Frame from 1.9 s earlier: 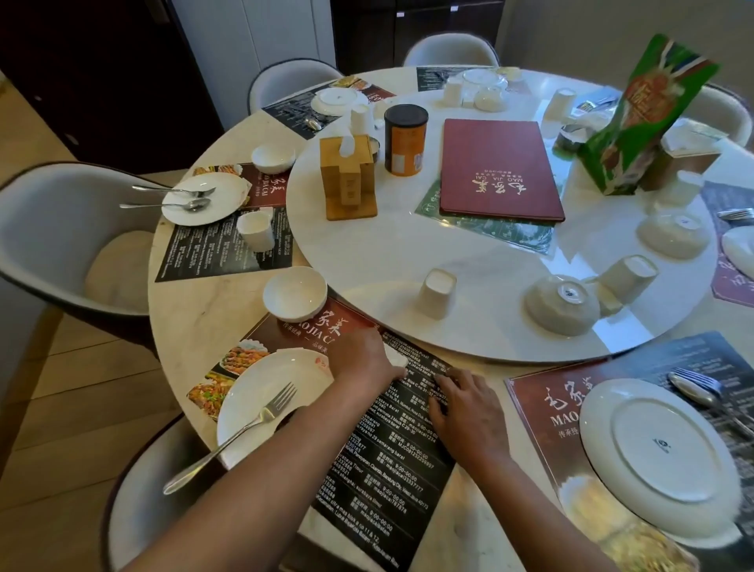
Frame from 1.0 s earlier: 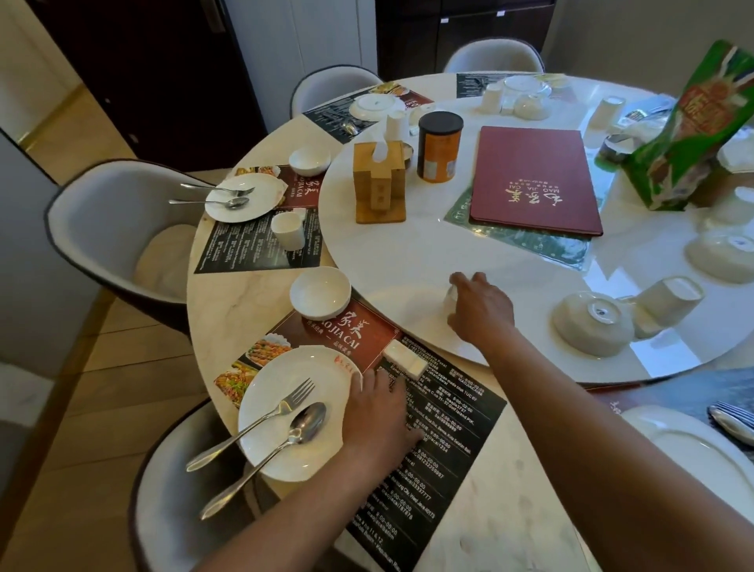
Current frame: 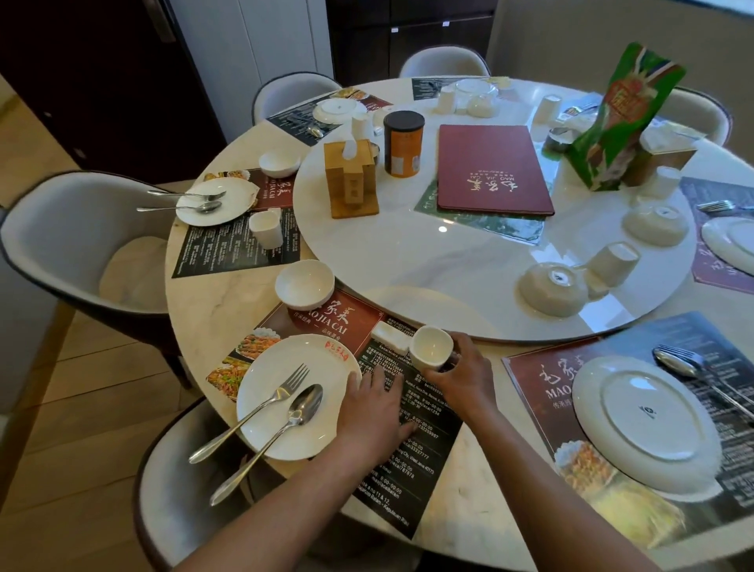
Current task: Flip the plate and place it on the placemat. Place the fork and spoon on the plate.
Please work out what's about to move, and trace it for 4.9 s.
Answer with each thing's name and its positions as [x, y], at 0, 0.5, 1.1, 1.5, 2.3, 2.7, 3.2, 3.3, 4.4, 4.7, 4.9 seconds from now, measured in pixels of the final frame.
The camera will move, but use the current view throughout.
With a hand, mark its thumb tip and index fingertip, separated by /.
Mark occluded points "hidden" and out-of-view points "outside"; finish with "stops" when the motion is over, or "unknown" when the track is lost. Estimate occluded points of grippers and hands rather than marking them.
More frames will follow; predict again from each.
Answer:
small white bowl: [554, 289] [554, 289] [554, 289] [554, 289] [541, 296] [541, 303] [531, 376] [529, 375] [551, 378] stops
white plate with red logo: [647, 422] [647, 422] [647, 422] [647, 422] [647, 422] [647, 422] [647, 422] [647, 422] [647, 422] [654, 436] [647, 434]
left hand: [417, 417]/[399, 364] [430, 433]/[416, 388] [546, 425]/[527, 363] [597, 393]/[585, 333] [549, 350]/[566, 298] [553, 342]/[566, 305] [508, 367]/[510, 358] [508, 369]/[505, 360] [614, 442]/[616, 425] [639, 491]/[628, 418] [639, 493]/[630, 418]
right hand: [419, 371]/[440, 338] [449, 389]/[475, 353] [592, 421]/[607, 389] [640, 406]/[651, 372] [596, 344]/[596, 319] [605, 362]/[613, 334] [610, 432]/[631, 400] [612, 438]/[634, 404] [637, 458]/[663, 432] [705, 450]/[733, 468] [706, 443]/[739, 474]

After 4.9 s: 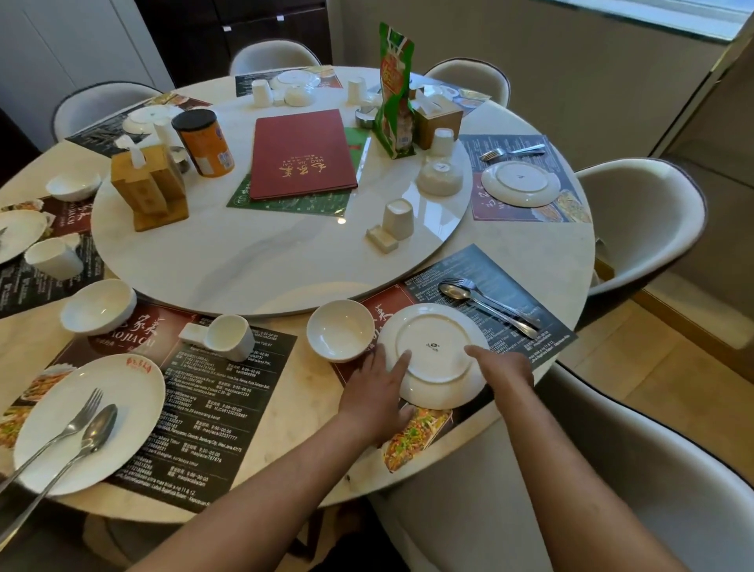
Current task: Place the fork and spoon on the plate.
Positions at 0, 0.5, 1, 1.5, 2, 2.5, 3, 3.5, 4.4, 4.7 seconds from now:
white plate with red logo: [432, 355] [442, 351] [448, 336] [442, 358] [449, 365] [449, 367] stops
left hand: [417, 406]/[407, 346] [432, 409]/[434, 359] [411, 341]/[413, 320] [403, 363]/[399, 350] [404, 364]/[397, 346] [400, 387]/[387, 353] [403, 383]/[389, 343] [389, 389]/[387, 368] [393, 375]/[390, 378] [393, 376]/[390, 378]
right hand: [464, 348]/[498, 365] [465, 337]/[493, 340] [509, 338]/[510, 348] [490, 383]/[498, 367] [481, 403]/[505, 370] [490, 398]/[505, 393] [492, 399]/[505, 382] [500, 394]/[502, 361] [509, 320]/[491, 317] [512, 320]/[496, 314]

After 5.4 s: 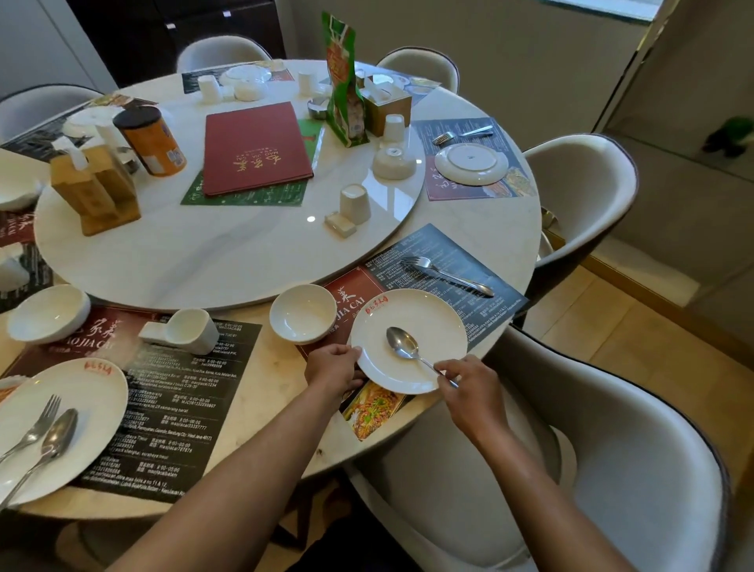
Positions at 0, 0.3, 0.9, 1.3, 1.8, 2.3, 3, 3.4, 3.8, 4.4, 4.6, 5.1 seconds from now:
metal fork: [452, 277] [452, 277] [436, 264] [459, 280] [442, 346] [437, 351] [441, 361] stops
left hand: [358, 349]/[354, 352] [359, 350]/[355, 352] [356, 348]/[356, 353] [357, 347]/[358, 354] [358, 347]/[356, 352] [357, 349]/[355, 353] [412, 363]/[374, 328] [466, 350]/[430, 310] [492, 318]/[459, 284] [531, 292]/[494, 270] [536, 283]/[500, 261] [491, 218]/[459, 208]
right hand: [441, 375]/[434, 363] [437, 376]/[434, 366] [448, 284]/[440, 263] [478, 296]/[467, 296] [455, 357]/[451, 344] [447, 359]/[447, 341] [466, 336]/[466, 303] [478, 332]/[473, 295] [500, 299]/[487, 272] [528, 270]/[507, 248] [529, 265]/[507, 244] [490, 204]/[468, 196]

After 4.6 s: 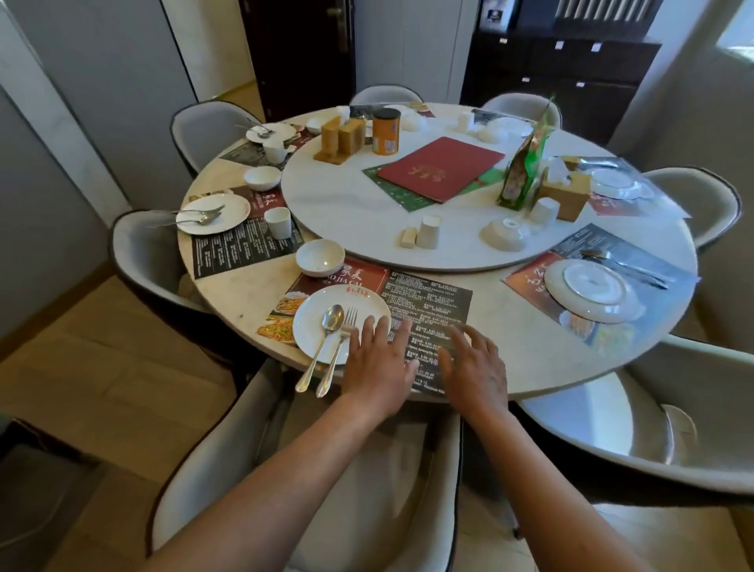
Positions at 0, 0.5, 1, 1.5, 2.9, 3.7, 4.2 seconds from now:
white ceramic chopstick rest: [409, 237] [409, 237] [409, 237] [412, 233] [417, 284] [417, 278] [417, 278]
small white cup: [429, 232] [429, 232] [429, 232] [429, 232] [431, 231] [448, 264] [438, 282]
left hand: [416, 355]/[406, 312] [468, 299]/[447, 268] [451, 260]/[430, 246] [418, 239]/[400, 232] [395, 291]/[407, 277] [405, 301]/[397, 266] [425, 307]/[416, 306]
right hand: [441, 349]/[451, 324] [494, 297]/[489, 279] [473, 275]/[468, 260] [454, 275]/[452, 259] [438, 241]/[440, 220] [447, 259]/[451, 258] [437, 294]/[445, 268]

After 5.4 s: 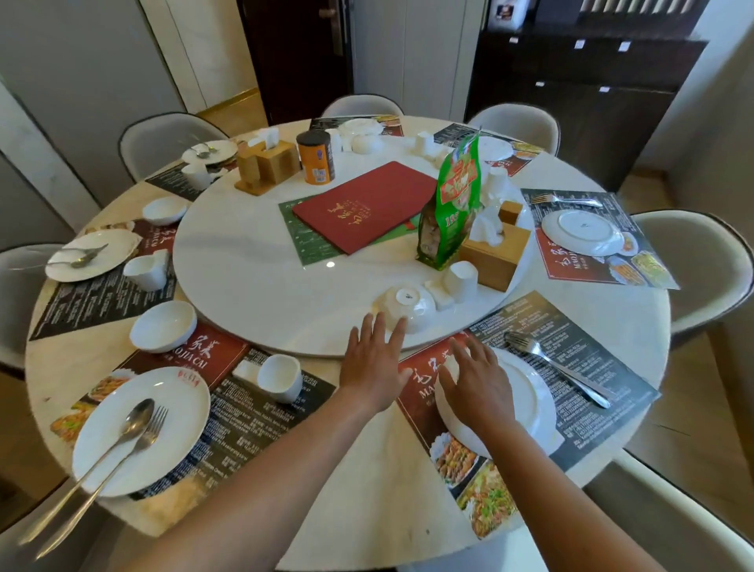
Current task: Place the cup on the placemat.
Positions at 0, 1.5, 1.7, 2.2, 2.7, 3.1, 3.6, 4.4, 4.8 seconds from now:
small white bowl: [408, 307] [415, 386] [417, 382] stops
white plate with red logo: [497, 401] [497, 401] [497, 401] [497, 401] [509, 413] [508, 417] [508, 419] [503, 409] [504, 407]
left hand: [412, 363]/[401, 312] [386, 393]/[387, 382] [390, 394]/[392, 378] [390, 385]/[386, 372] [477, 434]/[485, 415] [496, 449]/[490, 400] [496, 447]/[490, 397] [526, 473]/[500, 415] [529, 482]/[496, 416]
right hand: [439, 366]/[453, 338] [473, 420]/[495, 384] [473, 421]/[494, 383] [472, 422]/[495, 382] [512, 429]/[534, 412] [530, 421]/[576, 422] [539, 423]/[575, 431] [550, 409]/[572, 417] [551, 423]/[565, 417]

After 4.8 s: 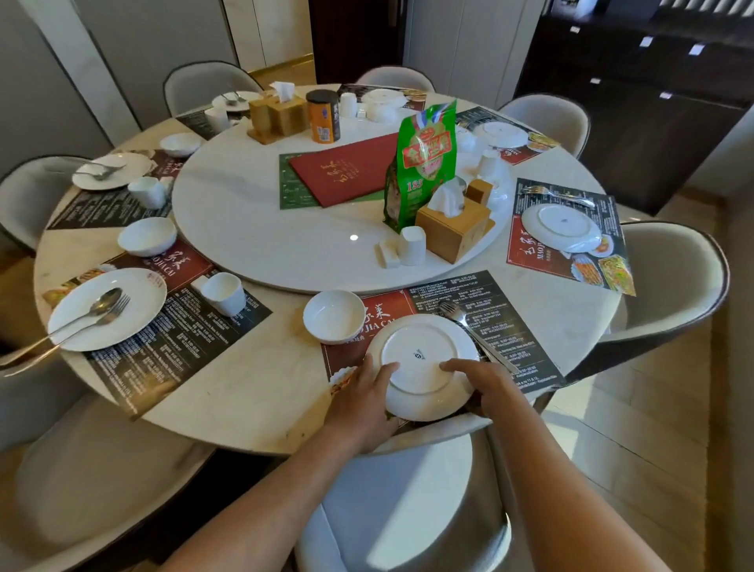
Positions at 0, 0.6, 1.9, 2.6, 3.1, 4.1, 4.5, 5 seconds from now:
white plate with red logo: [422, 366] [415, 340] [417, 381] [416, 372] stops
metal fork: [476, 337] [476, 337] [476, 337] [476, 337] [476, 337] [470, 331] [462, 343] [412, 410]
left hand: [403, 419]/[394, 360] [376, 354]/[381, 346] [385, 429]/[382, 406] [362, 388]/[364, 379] [369, 404]/[379, 401] [368, 399]/[372, 396] [370, 398]/[371, 395] [376, 407]/[370, 393]
right hand: [436, 373]/[459, 377] [440, 353]/[449, 328] [470, 397]/[471, 381] [469, 397]/[464, 365] [477, 393]/[462, 361] [497, 346]/[493, 352] [488, 364]/[483, 363] [430, 430]/[430, 422]

